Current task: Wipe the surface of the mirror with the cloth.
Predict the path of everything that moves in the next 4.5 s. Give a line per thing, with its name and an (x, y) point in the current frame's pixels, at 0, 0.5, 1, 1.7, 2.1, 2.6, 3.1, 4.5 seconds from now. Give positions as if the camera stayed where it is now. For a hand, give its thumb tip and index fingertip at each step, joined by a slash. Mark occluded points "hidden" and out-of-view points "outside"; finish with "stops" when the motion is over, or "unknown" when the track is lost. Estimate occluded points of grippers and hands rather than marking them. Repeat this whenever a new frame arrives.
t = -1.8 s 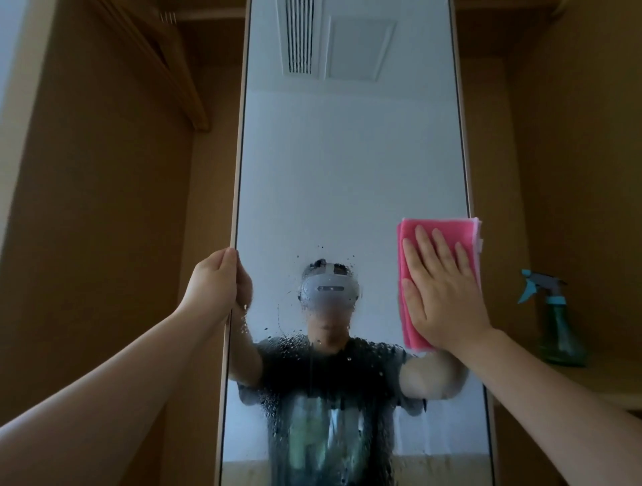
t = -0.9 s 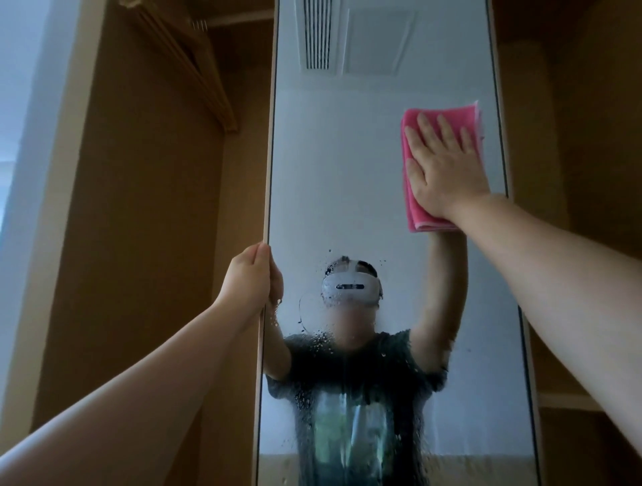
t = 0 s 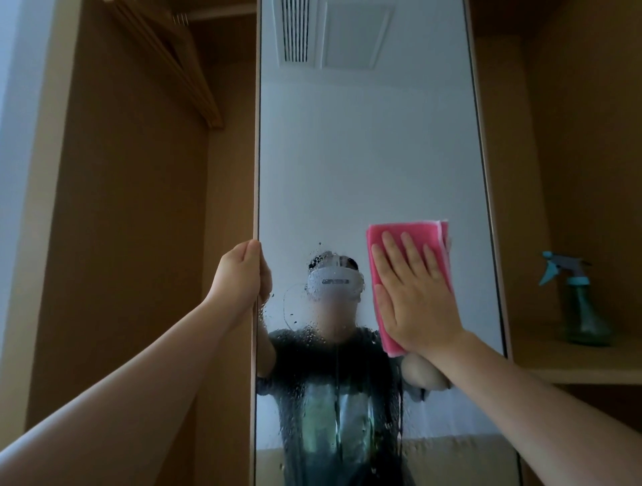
pink cloth: (410, 286) (392, 232) (378, 166) (365, 258) (362, 290) (335, 239) (325, 178) (299, 205)
left hand: (250, 242)/(268, 271) (251, 242)/(268, 266) (251, 241)/(267, 267) (249, 242)/(266, 267) (251, 257)/(268, 282) (253, 280)/(259, 308) (254, 281)/(258, 306) (254, 286)/(263, 308)
right hand: (379, 282)/(379, 246) (364, 231)/(360, 199) (345, 159)/(348, 125) (334, 255)/(335, 220) (328, 288)/(328, 251) (305, 238)/(300, 204) (292, 172)/(291, 139) (265, 200)/(262, 168)

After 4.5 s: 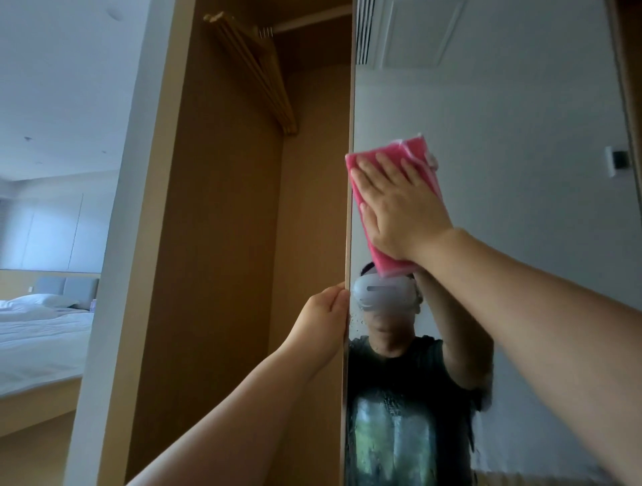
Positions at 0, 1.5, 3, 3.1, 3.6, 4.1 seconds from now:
pink cloth: (395, 204) (388, 343) (462, 384) (473, 387) (548, 401) (638, 424)
left hand: (346, 288)/(356, 311) (337, 355)/(345, 377) (344, 346)/(341, 383) (343, 347)/(343, 383) stops
right hand: (362, 199)/(356, 166) (344, 340)/(355, 294) (428, 378)/(423, 329) (439, 381)/(435, 332) (503, 390)/(500, 339) (590, 404)/(597, 353)

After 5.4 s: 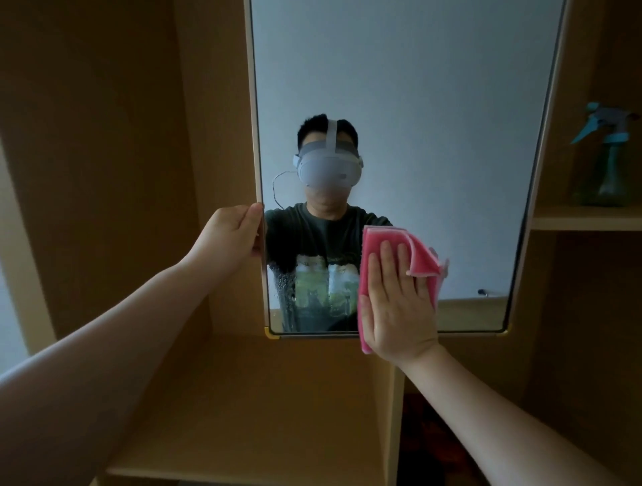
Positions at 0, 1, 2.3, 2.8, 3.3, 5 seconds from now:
pink cloth: (399, 286) (304, 301) outside outside hidden outside
left hand: (259, 203)/(263, 233) (258, 200)/(260, 233) outside outside unknown
right hand: (362, 291)/(376, 247) (276, 319)/(268, 276) outside unknown

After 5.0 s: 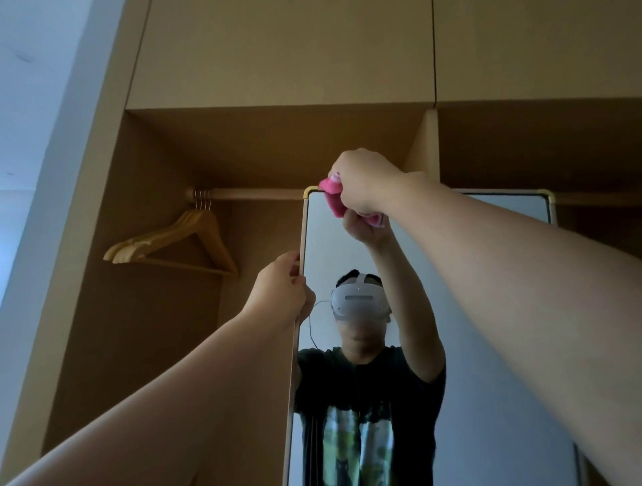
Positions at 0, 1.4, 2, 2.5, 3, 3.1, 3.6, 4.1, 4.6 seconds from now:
pink cloth: (343, 195) (497, 201) (535, 204) (555, 234) (562, 281) (561, 288) (569, 334) (574, 372) (576, 412)
left hand: (293, 273)/(308, 263) (301, 254)/(299, 236) (291, 248)/(289, 233) unknown
right hand: (342, 182)/(342, 206) (498, 207)/(490, 215) (546, 206)/(537, 206) (556, 249)/(548, 224) (554, 290)/(551, 253) (558, 301)/(549, 265) (563, 349)/(557, 306) (573, 385)/(563, 347) (563, 426)/(564, 375)

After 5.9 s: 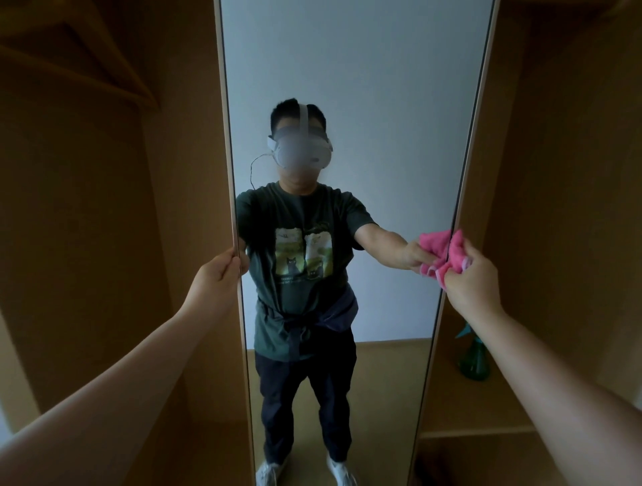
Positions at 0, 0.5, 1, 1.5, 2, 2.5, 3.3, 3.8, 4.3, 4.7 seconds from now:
pink cloth: (454, 258) (449, 288) (443, 321) (437, 346) (433, 371) (430, 398) (424, 427) (422, 443) (422, 467) (419, 484)
left hand: (235, 256)/(248, 250) (236, 283)/(243, 278) (240, 316)/(245, 327) (241, 335)/(246, 339) (244, 359)/(249, 369) (246, 390)/(248, 399) (244, 417)/(247, 424) (246, 435)/(249, 419) (244, 438)/(250, 409) (247, 439)/(253, 418)
right hand: (438, 265)/(450, 231) (439, 292)/(438, 271) (437, 329)/(431, 308) (428, 356)/(426, 327) (421, 380)/(421, 358) (419, 410)/(419, 387) (417, 439)/(416, 433) (418, 454)/(413, 449) (419, 480)/(414, 459) outside/(408, 471)

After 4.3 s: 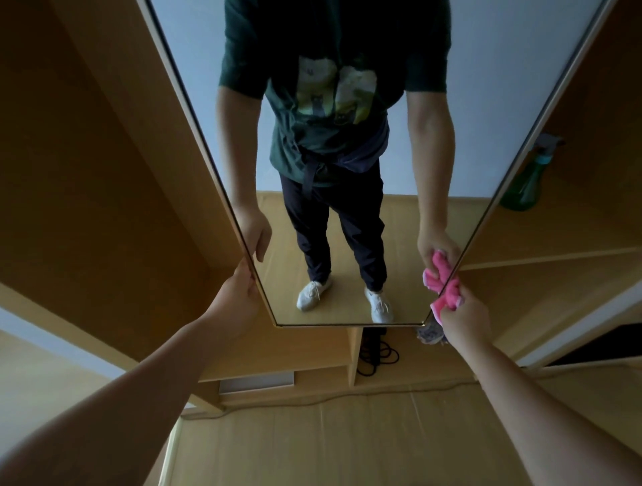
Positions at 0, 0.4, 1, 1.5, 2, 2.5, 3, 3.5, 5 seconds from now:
pink cloth: (447, 298) (440, 310) (432, 335) (272, 263) hidden hidden hidden hidden hidden
left hand: (249, 284)/(251, 257) (252, 285)/(256, 265) (247, 290)/(250, 260) (113, 209)/(118, 181) outside unknown
right hand: (443, 309)/(439, 291) (434, 320)/(429, 301) (439, 343)/(432, 321) (257, 250)/(260, 227) unknown

